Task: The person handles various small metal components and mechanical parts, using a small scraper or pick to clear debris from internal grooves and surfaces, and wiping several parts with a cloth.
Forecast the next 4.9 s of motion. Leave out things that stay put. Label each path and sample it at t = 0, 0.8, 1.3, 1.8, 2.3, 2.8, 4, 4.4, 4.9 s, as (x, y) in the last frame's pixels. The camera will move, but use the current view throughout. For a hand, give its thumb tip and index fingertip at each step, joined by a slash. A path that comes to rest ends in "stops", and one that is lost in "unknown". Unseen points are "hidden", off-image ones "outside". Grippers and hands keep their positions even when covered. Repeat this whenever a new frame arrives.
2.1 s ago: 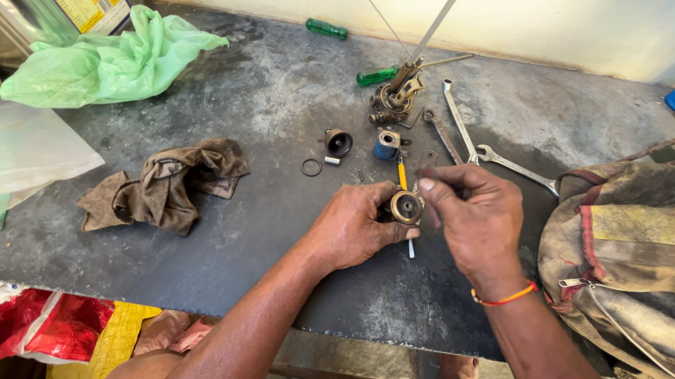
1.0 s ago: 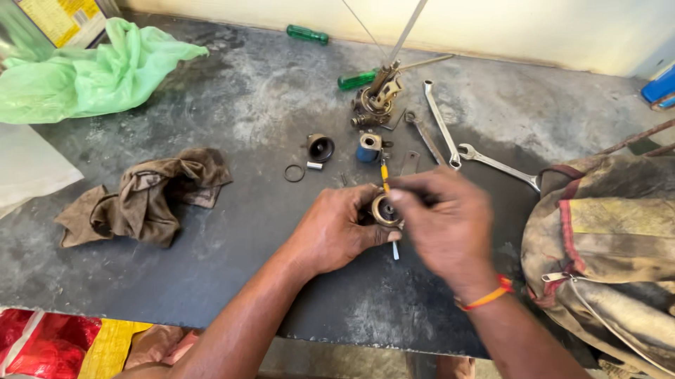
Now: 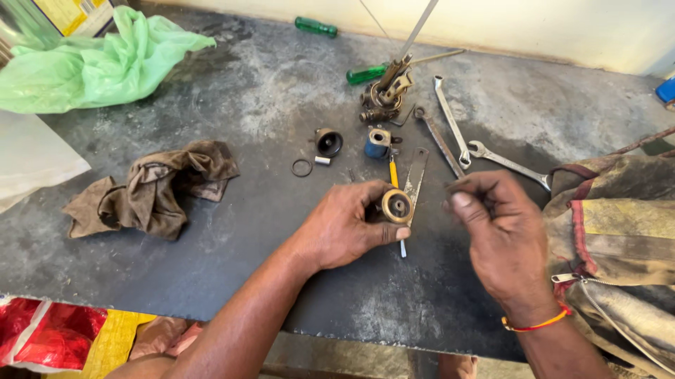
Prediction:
round brass cup-shaped part: (395, 205) (392, 205) (370, 206) (354, 194) (348, 187) (364, 203) (370, 205) (361, 202) (371, 204)
folded dark sandpaper strip: (451, 196) (414, 195) (406, 204) (398, 211) (384, 216) (399, 174) (389, 201) (376, 200) (383, 202)
left hand: (408, 235)/(397, 208) (402, 231)/(405, 196) (407, 218)/(395, 208) (387, 201)/(389, 193) (380, 186)/(379, 187) (373, 173)/(380, 188) (363, 158)/(365, 193) (352, 154)/(355, 191) (366, 163)/(364, 187)
right hand: (450, 198)/(447, 189) (418, 200)/(417, 194) (412, 207)/(411, 202) (404, 196)/(406, 176) (397, 214)/(389, 187) (401, 184)/(405, 166) (384, 206)/(391, 196) (376, 209)/(375, 192) (383, 207)/(385, 194)

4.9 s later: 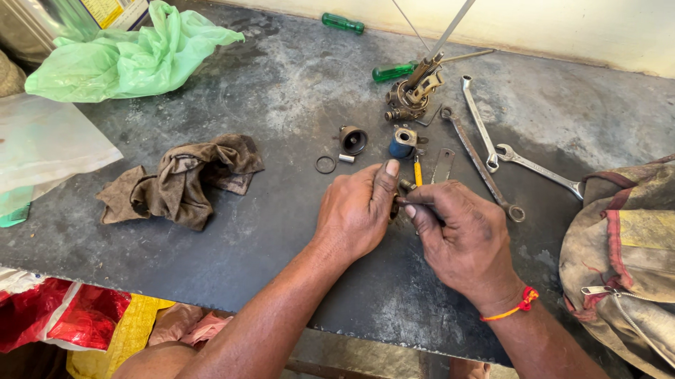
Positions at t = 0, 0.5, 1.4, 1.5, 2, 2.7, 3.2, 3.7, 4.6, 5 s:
round brass cup-shaped part: (395, 204) (393, 201) (401, 200) (392, 209) (405, 211) hidden hidden (374, 179) (401, 180) (395, 190)
folded dark sandpaper strip: (409, 203) (402, 199) (403, 214) (402, 206) (406, 218) hidden hidden (443, 193) (445, 191) (437, 192)
left hand: (394, 163)/(389, 187) (393, 165)/(383, 189) (398, 172)/(385, 187) (390, 171)/(386, 197) (402, 182)/(391, 195) (407, 184)/(396, 194) (402, 187)/(390, 201) (353, 155)/(386, 165) (390, 169)/(411, 162) (394, 181)/(404, 180)
right hand: (409, 208)/(412, 196) (410, 208)/(412, 200) (396, 213)/(399, 208) (414, 211)/(416, 199) (401, 221)/(404, 218) (412, 211)/(415, 206) (400, 221)/(404, 219) (458, 192)/(454, 189) (436, 195)/(433, 185) (426, 192)/(425, 187)

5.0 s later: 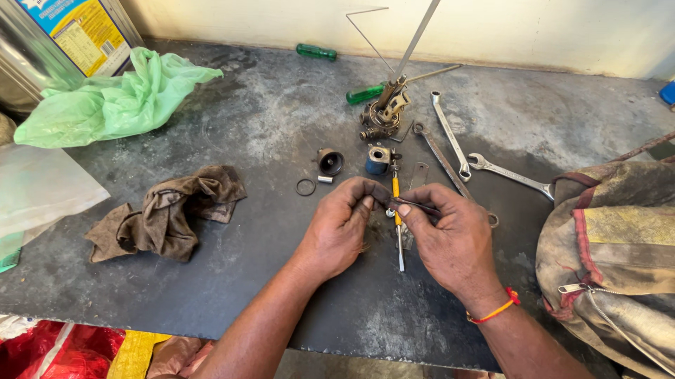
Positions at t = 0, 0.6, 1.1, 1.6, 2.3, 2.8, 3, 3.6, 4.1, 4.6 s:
round brass cup-shaped part: (373, 206) (352, 244) (378, 238) (373, 221) (387, 223) (386, 217) (387, 218) (387, 223) stops
folded dark sandpaper strip: (413, 205) (420, 200) (397, 208) (391, 204) (409, 201) (415, 207) (415, 209) (408, 217) (403, 216) (397, 221)
thin yellow-handled screwdriver: (397, 200) (397, 200) (397, 200) (402, 186) (403, 192) stops
left hand: (372, 198)/(382, 196) (356, 231)/(353, 224) (366, 204)/(381, 207) (359, 191)/(368, 186) (394, 231)/(388, 207) (395, 224)/(383, 215) (397, 227)/(386, 215) (398, 240)/(387, 213) (404, 241)/(395, 209) (407, 245)/(394, 209)
right hand: (403, 206)/(402, 201) (410, 203)/(409, 197) (406, 206)/(398, 205) (396, 210)/(392, 205) (399, 206)/(401, 197) (406, 210)/(412, 202) (407, 212)/(413, 204) (405, 220)/(406, 211) stops

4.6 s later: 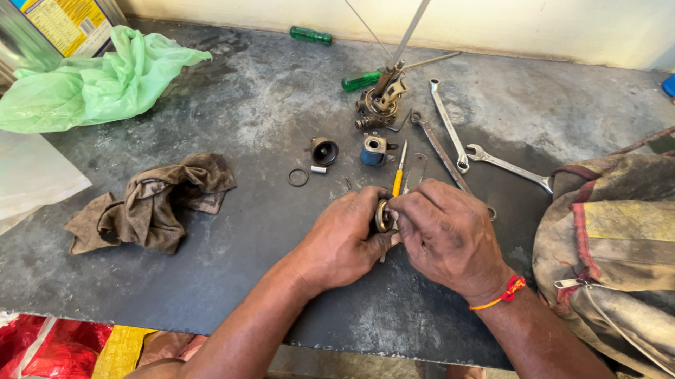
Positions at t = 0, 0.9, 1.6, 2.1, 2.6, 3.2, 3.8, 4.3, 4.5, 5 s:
round brass cup-shaped part: (384, 216) (380, 214) (379, 207) (380, 208) (382, 211) (385, 215) (383, 214) (378, 210) (382, 214) (369, 190)
folded dark sandpaper strip: (391, 214) (393, 208) (392, 203) (386, 204) (394, 207) (395, 214) (395, 214) (387, 208) (391, 214) (428, 203)
left hand: (401, 238)/(389, 201) (390, 233)/(387, 191) (387, 231)/(384, 190) (391, 228)/(388, 193) (398, 231)/(391, 199) (390, 231)/(390, 188) (384, 234)/(388, 189) (391, 231)/(386, 187) (383, 235)/(390, 190) (386, 211)/(385, 170)
right hand: (401, 217)/(399, 207) (394, 211)/(395, 206) (403, 210)/(392, 192) (400, 213)/(391, 198) (404, 207)/(407, 200) (400, 212)/(395, 213) (395, 217)/(393, 213) (404, 216)/(395, 201) (397, 217)/(394, 213) (443, 199)/(433, 195)

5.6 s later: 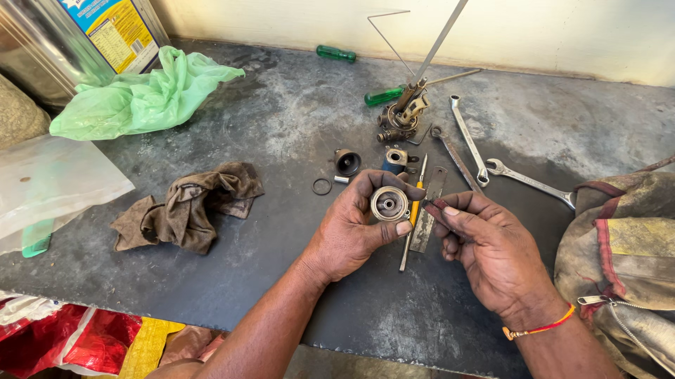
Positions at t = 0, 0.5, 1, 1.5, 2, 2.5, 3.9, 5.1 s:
round brass cup-shaped part: (389, 203) (392, 202) (394, 205) (395, 208) (404, 224) (396, 214) (393, 213) (405, 228)
folded dark sandpaper strip: (436, 213) (437, 207) (437, 205) (434, 206) (416, 215) (404, 199) (433, 199) (413, 226)
left hand: (412, 225)/(403, 187) (413, 224)/(406, 186) (416, 226)/(407, 190) (418, 229)/(407, 192) (417, 247)/(410, 209) (416, 239)/(401, 209) (405, 219)/(397, 192) (418, 243)/(415, 224)
right hand: (451, 211)/(440, 207) (455, 209)/(441, 203) (452, 206)/(444, 202) (445, 209)/(439, 202) (418, 222)/(421, 216) (410, 202)/(415, 206) (434, 206)/(431, 195) (425, 230)/(414, 217)

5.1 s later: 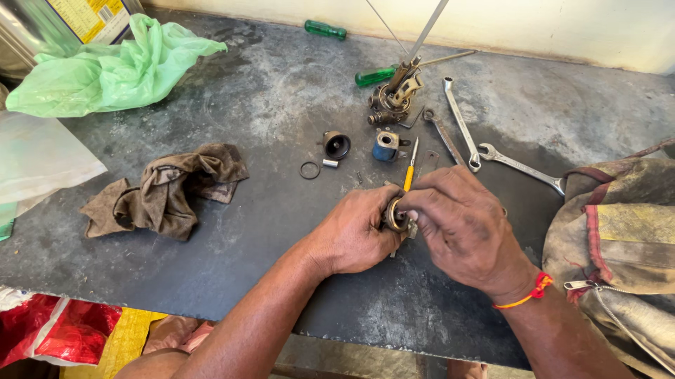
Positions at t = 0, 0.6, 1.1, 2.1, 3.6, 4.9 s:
round brass cup-shaped part: (395, 214) (397, 211) (399, 207) hidden (413, 208) (397, 186)
folded dark sandpaper strip: (404, 212) (403, 203) (414, 205) (421, 198) (426, 202) (458, 198)
left hand: (408, 229)/(405, 210) (398, 238)/(410, 196) (401, 218)/(409, 169) (413, 209)/(416, 192) (419, 222)/(417, 178) (403, 202)/(392, 164)
right hand: (416, 215)/(405, 202) (411, 206)/(413, 196) (421, 211)/(418, 200) (428, 210)/(426, 194) (439, 213)/(436, 195) (472, 207)/(456, 204)

